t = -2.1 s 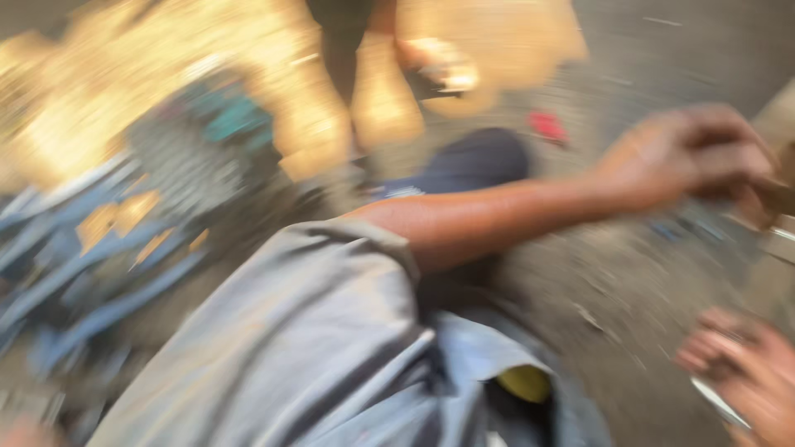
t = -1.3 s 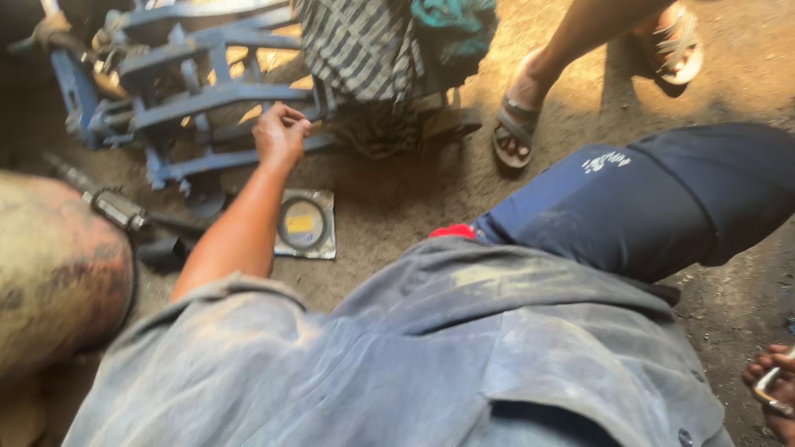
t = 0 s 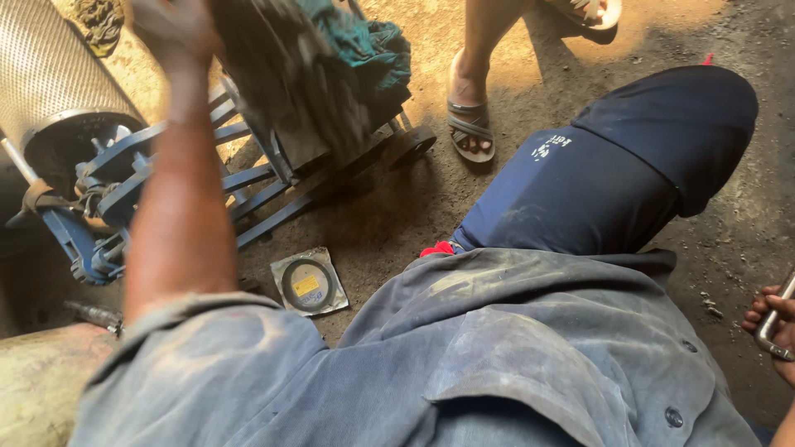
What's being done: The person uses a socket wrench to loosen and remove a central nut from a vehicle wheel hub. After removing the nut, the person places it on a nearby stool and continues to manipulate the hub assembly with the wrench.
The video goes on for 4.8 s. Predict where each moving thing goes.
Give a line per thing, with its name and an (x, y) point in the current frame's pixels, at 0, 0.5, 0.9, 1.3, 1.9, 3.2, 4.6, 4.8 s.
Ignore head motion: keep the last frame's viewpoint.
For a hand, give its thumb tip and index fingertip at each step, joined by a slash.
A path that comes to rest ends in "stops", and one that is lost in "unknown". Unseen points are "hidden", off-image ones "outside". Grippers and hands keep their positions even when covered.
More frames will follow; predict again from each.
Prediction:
L-shaped metal socket wrench: (780, 304) (779, 302) (775, 293) (773, 310) hidden outside outside outside
gray striped rag: (280, 68) (293, 62) (303, 57) (303, 57) (303, 57) hidden hidden hidden
right hand: (760, 287)/(759, 283) (757, 286)/(755, 284) (749, 291)/(745, 292) (748, 298)/(745, 297) unknown

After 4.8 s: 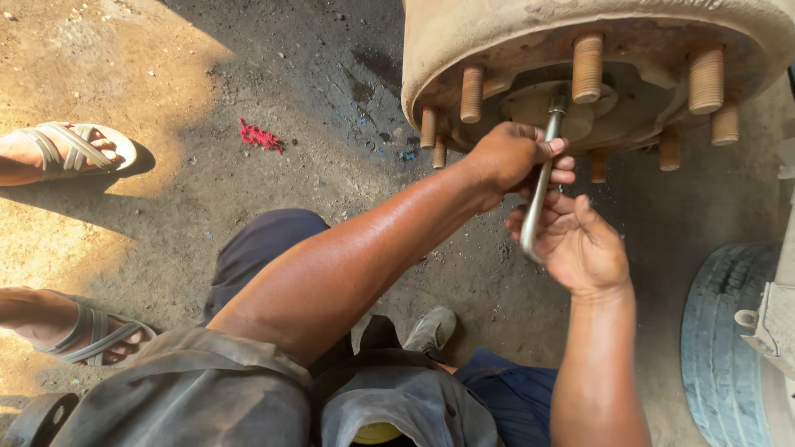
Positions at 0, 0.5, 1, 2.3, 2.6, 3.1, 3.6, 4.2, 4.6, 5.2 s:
L-shaped metal socket wrench: (542, 184) (553, 181) (557, 177) (544, 177) (550, 180) (528, 230) (577, 248) (616, 276) (611, 271) (604, 268)
left hand: (560, 138)/(563, 151) (575, 142)/(562, 159) (568, 127)/(567, 144) (559, 131)/(552, 144) (560, 139)/(548, 144) (534, 95)/(525, 99) (543, 73)/(514, 74) (547, 75)/(514, 72) (546, 77)/(520, 74) (552, 77)/(528, 76)
right hand: (585, 206)/(534, 199) (586, 207)/(544, 212) (584, 195)/(544, 198) (539, 186)/(532, 189) (550, 193)/(527, 195) (516, 253)/(505, 249) (557, 272)/(543, 267) (598, 288)/(584, 285) (595, 286)/(580, 282) (587, 283)/(572, 279)

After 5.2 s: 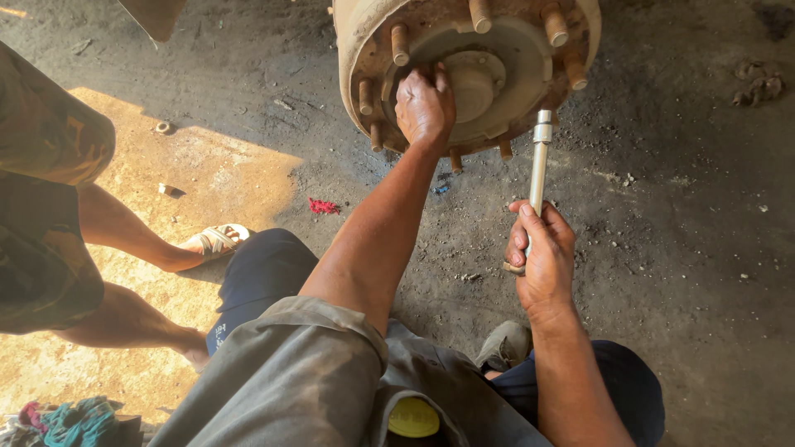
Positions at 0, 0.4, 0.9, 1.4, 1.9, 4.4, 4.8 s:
L-shaped metal socket wrench: (537, 190) (533, 191) (532, 193) (530, 192) (527, 189) hidden (470, 204)
left hand: (443, 66)/(431, 75) (446, 67)/(431, 73) (445, 66)/(433, 75) (446, 65)/(433, 76) (444, 81)/(433, 90) outside (330, 248)/(332, 237)
right hand: (526, 208)/(514, 210) (523, 210)/(512, 213) (523, 210)/(510, 213) (521, 210)/(508, 213) (519, 205)/(506, 210) (491, 258)/(489, 247) (476, 237)/(470, 214)

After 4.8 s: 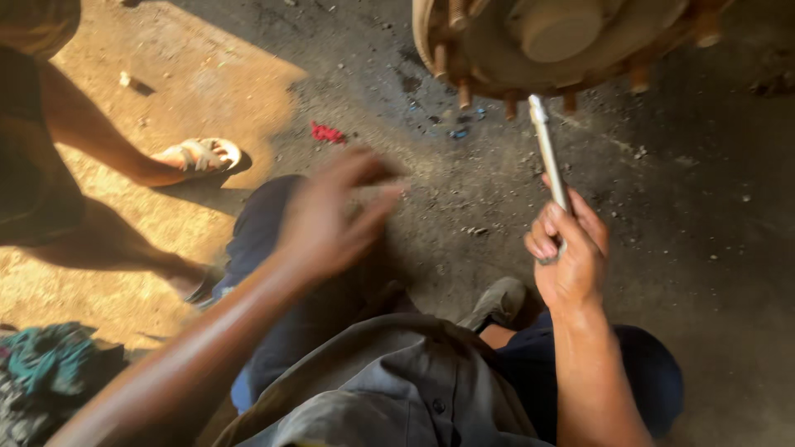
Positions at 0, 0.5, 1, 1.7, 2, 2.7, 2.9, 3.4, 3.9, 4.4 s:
L-shaped metal socket wrench: (550, 168) (543, 116) (540, 96) (523, 131) (507, 130) (496, 127) (504, 123) (512, 127) (529, 117) (535, 112)
left hand: (388, 198)/(385, 183) (546, 100)/(543, 111) (560, 93)/(549, 117) (521, 97)/(538, 109) (517, 96)/(514, 108) (501, 89)/(498, 97) (501, 88)/(510, 94) (518, 92)/(517, 97) (543, 78)/(544, 91) (548, 68)/(550, 83)
right hand: (553, 207)/(544, 178) (544, 133)/(536, 123) (538, 117)/(532, 118) (539, 142)/(509, 148) (509, 146)/(497, 149) (496, 133)/(485, 139) (527, 123)/(499, 122) (526, 122)/(501, 127) (539, 113)/(518, 125) (543, 110)/(519, 120)

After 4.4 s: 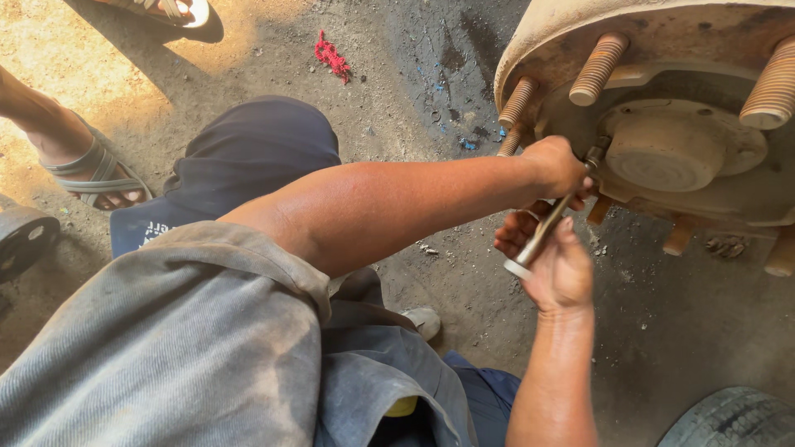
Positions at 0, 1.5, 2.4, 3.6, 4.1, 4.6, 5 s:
L-shaped metal socket wrench: (553, 215) (547, 224) (588, 253) hidden hidden (516, 223) (597, 295)
left hand: (592, 176)/(584, 190) (588, 160)/(594, 179) (565, 159)/(570, 174) outside outside (85, 209)/(55, 176) (515, 320)/(520, 290)
right hand: (563, 230)/(533, 215) (533, 234)/(524, 230) (569, 258)/(560, 256) unknown

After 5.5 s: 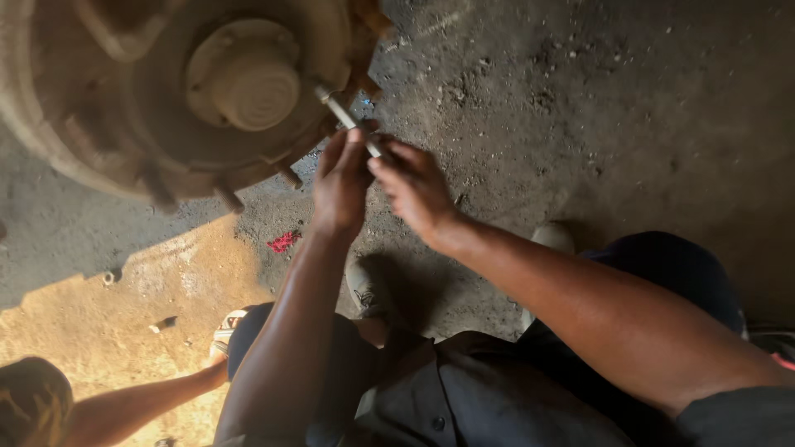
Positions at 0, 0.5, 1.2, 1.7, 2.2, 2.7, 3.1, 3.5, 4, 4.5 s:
L-shaped metal socket wrench: (363, 137) (341, 145) (345, 131) (347, 153) (347, 154) (348, 157) (343, 153) (345, 156) (346, 162) (342, 164)
left hand: (350, 135)/(369, 124) (330, 140)/(345, 136) (343, 130)/(358, 133) (327, 138)/(333, 116) (328, 130)/(335, 121) (316, 123)/(325, 119) (308, 121)/(326, 106) (314, 124)/(328, 121) (316, 125)/(324, 125) (314, 124)/(316, 118)
right hand: (374, 160)/(366, 162) (352, 164)/(340, 156) (373, 164)/(377, 138) (374, 151)/(360, 176) (355, 174)/(354, 182) (354, 173)/(355, 179) (357, 155)/(341, 171) (352, 138)/(336, 168) (341, 166)/(340, 180) (340, 188)/(345, 185)

